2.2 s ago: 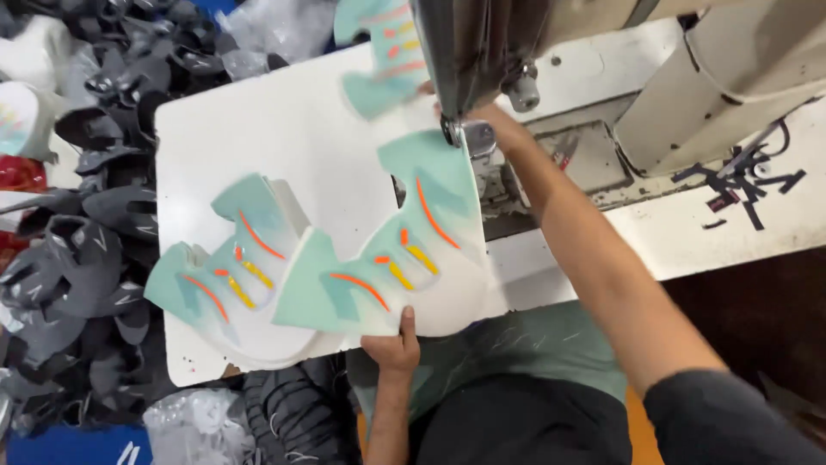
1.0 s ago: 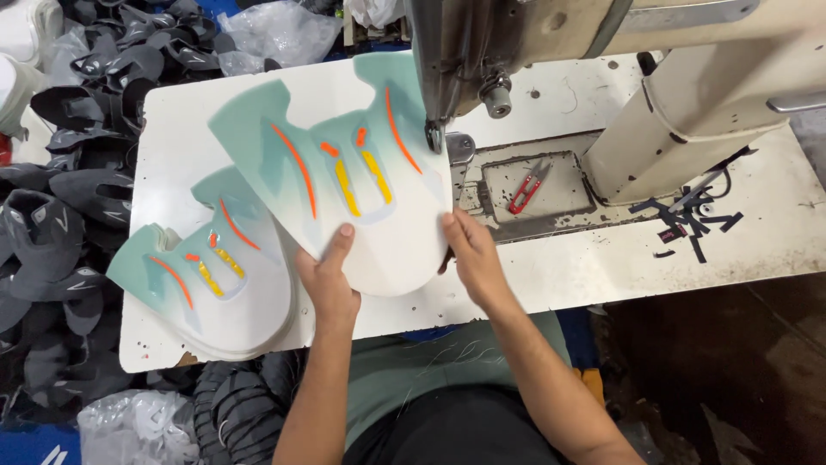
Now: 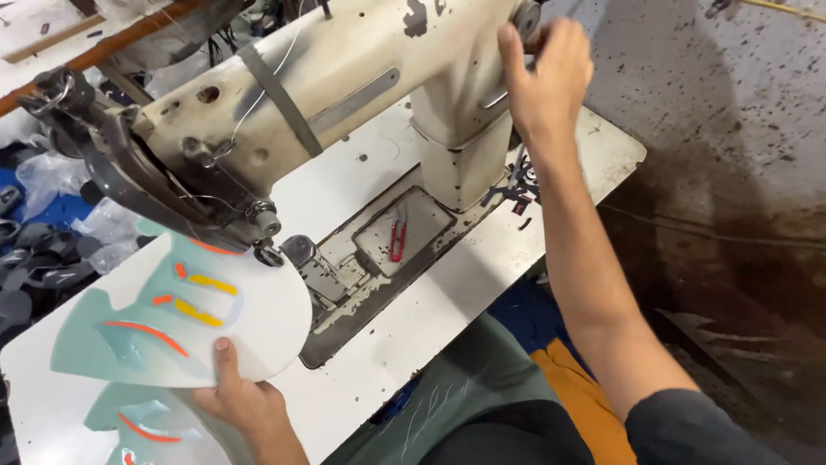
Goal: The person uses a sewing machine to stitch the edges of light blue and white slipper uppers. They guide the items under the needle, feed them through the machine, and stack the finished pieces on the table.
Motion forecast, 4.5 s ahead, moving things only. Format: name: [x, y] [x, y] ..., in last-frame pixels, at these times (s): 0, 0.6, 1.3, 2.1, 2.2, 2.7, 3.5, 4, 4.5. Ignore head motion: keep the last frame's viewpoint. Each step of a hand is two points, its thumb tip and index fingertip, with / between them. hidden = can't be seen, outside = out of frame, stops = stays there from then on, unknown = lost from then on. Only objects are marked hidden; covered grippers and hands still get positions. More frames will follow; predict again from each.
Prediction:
light blue and white slipper upper: [194, 304] [195, 287] [163, 276] [175, 350] [194, 348] [226, 342] [203, 300] [180, 273] [185, 250]
sewing machine handwheel: [529, 23] [540, 1] hidden hidden hidden hidden hidden hidden hidden
silver sewing machine lever: [496, 98] [496, 98] [496, 98] [496, 98] [496, 98] [496, 98] [496, 98] [496, 98] [496, 116]
left hand: [226, 339]/[201, 326] [231, 327]/[212, 317] [209, 312]/[190, 305] [272, 358]/[264, 349] [245, 397]/[255, 370] [320, 404]/[291, 380] [279, 319]/[247, 314] [247, 272]/[220, 268] [231, 249]/[213, 241]
right hand: [506, 34]/[537, 41] [498, 23]/[536, 12] [301, 291]/[301, 309] [279, 316]/[271, 312] [283, 309]/[275, 309] [289, 278]/[282, 286] [298, 280]/[298, 288] [299, 267]/[300, 276] [473, 122]/[487, 99]

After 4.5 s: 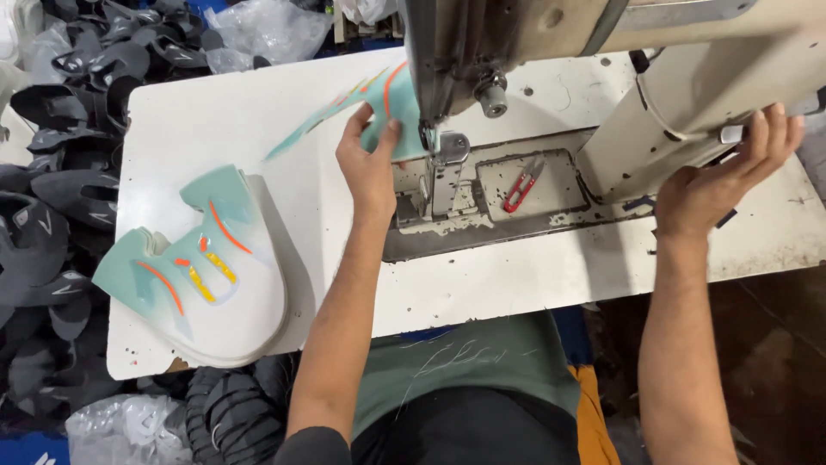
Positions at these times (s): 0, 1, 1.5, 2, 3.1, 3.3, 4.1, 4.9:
light blue and white slipper upper: [361, 97] [371, 122] [371, 122] [371, 122] [371, 122] [371, 122] [394, 50] [447, 85]
light blue and white slipper upper: [206, 271] [198, 259] [224, 275] [364, 307] [355, 279] [368, 262] [373, 255] [351, 235]
silver sewing machine lever: [755, 132] hidden hidden hidden [753, 117] [747, 113] hidden hidden
left hand: [393, 120]/[375, 103] [212, 296]/[158, 309] [223, 321]/[171, 309] [368, 373]/[352, 335] [363, 331]/[355, 303] [370, 315]/[358, 290] [382, 305]/[366, 290] [366, 295]/[350, 271]
right hand: [712, 125]/[767, 107] [415, 308]/[403, 302] [406, 307]/[392, 299] [439, 198]/[430, 210] [698, 126]/[752, 92] [701, 118]/[760, 103] [434, 125]/[425, 108] [460, 248]/[452, 246]

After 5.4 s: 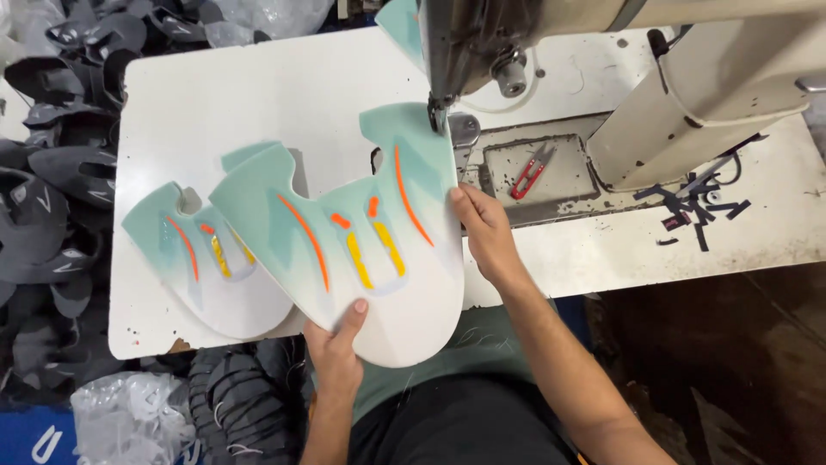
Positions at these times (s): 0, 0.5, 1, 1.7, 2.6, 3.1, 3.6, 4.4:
light blue and white slipper upper: [368, 243] [373, 197] [369, 147] [343, 108] [360, 209] [370, 187] [372, 154] [368, 101]
left hand: [363, 304]/[348, 275] [363, 254]/[345, 224] [362, 199]/[337, 174] [361, 159]/[340, 142] [293, 285]/[354, 258] [416, 285]/[389, 251] [417, 230]/[393, 205] [412, 137]/[386, 118]
right hand: [455, 191]/[437, 201] [465, 176]/[445, 186] [462, 187]/[439, 198] [460, 160]/[447, 188] [449, 180]/[433, 184] [455, 175]/[437, 175] [457, 174]/[442, 180] [486, 168]/[474, 170]

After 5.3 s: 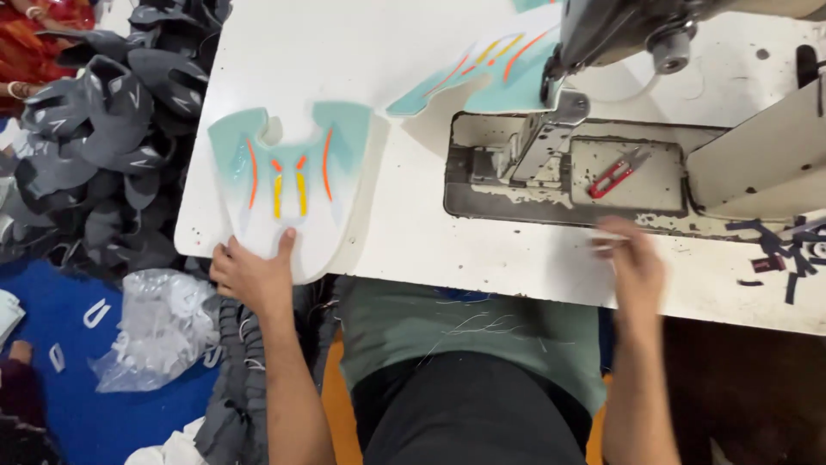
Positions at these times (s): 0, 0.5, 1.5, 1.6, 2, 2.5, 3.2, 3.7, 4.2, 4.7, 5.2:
light blue and white slipper upper: [493, 62] [493, 62] [493, 62] [493, 62] [493, 62] [523, 30] [698, 35] stops
light blue and white slipper upper: [289, 191] [336, 205] [431, 215] [431, 207] [430, 227] [448, 230] [440, 186] [440, 127] [444, 66] [419, 46] [390, 91]
left hand: [293, 233]/[230, 234] [314, 261]/[282, 225] [415, 290]/[405, 257] [414, 283]/[405, 253] [416, 296]/[409, 264] [430, 304]/[417, 268] [411, 238]/[400, 207] [418, 184]/[398, 152] [423, 121]/[402, 94] [430, 118]/[415, 97] [461, 177]/[450, 164]
right hand: [617, 239]/[612, 227] [496, 246]/[484, 219] [785, 122]/[824, 84] outside outside [545, 89]/[551, 58] [537, 194]/[514, 201] [542, 147]/[516, 150] [535, 147]/[510, 165] [544, 128]/[522, 151] [511, 146]/[495, 152]

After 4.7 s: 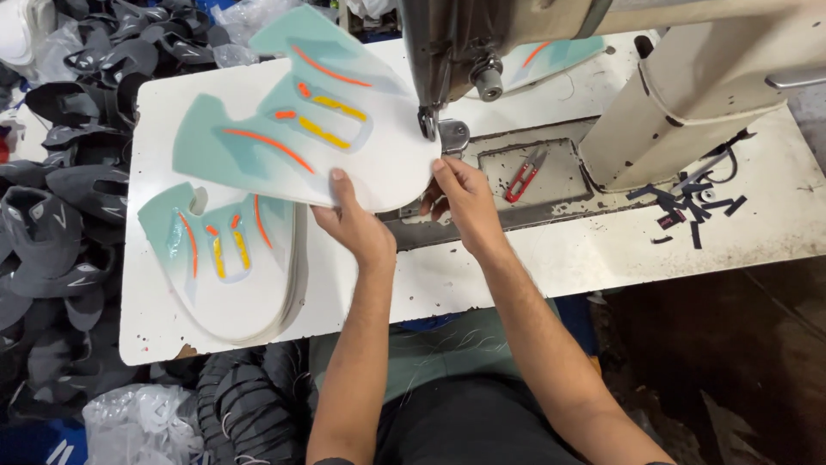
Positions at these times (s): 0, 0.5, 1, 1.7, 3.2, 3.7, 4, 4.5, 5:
light blue and white slipper upper: [316, 119] [302, 161] [353, 211] [359, 160] [373, 117] stops
short stack of slipper uppers: [228, 249] [228, 249] [228, 249] [228, 249] [228, 249] [162, 242] [158, 236] [168, 233] [168, 233]
left hand: [339, 176]/[323, 161] [380, 220]/[369, 210] [370, 324]/[369, 282] [410, 240]/[382, 214] [357, 213]/[328, 188] [234, 264]/[196, 243] [252, 202]/[181, 180] [292, 151]/[236, 136] [301, 182]/[265, 155]
right hand: [438, 162]/[427, 185] [415, 182]/[406, 191] [440, 173]/[422, 172] [442, 179]/[427, 178] [706, 155]/[728, 130] [448, 258]/[437, 255] stops

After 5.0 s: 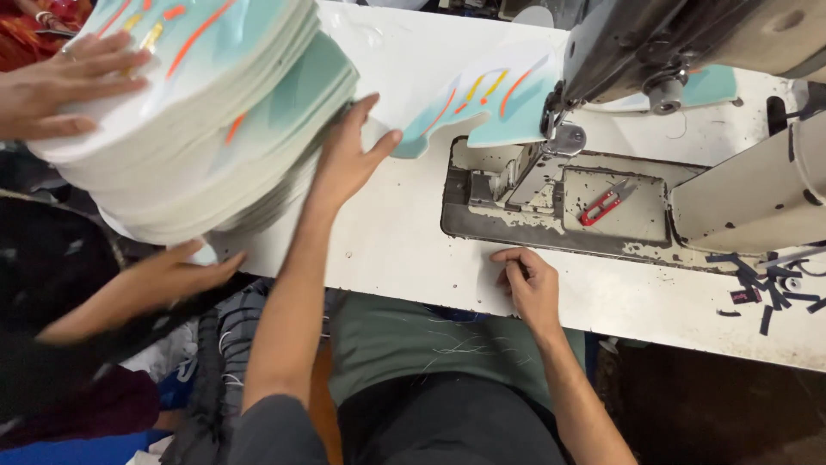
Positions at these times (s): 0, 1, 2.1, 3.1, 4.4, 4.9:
tall stack of slipper uppers: [187, 103] [160, 102] [142, 119] [233, 117] stops
small bunch of slipper uppers: hidden hidden hidden [480, 271] [474, 222] [474, 222]
light blue and white slipper upper: [148, 39] [131, 58] [110, 69] [490, 274] [446, 262] [451, 237]
left hand: [399, 135]/[373, 98] [167, 115]/[67, 78] [130, 171]/[71, 136] [420, 298]/[389, 260] [391, 320]/[395, 283] [408, 303]/[404, 270]
right hand: [508, 261]/[494, 259] [317, 80]/[320, 85] [199, 73]/[278, 44] [526, 317]/[582, 290] [540, 177]/[517, 186] [542, 160]/[523, 169]

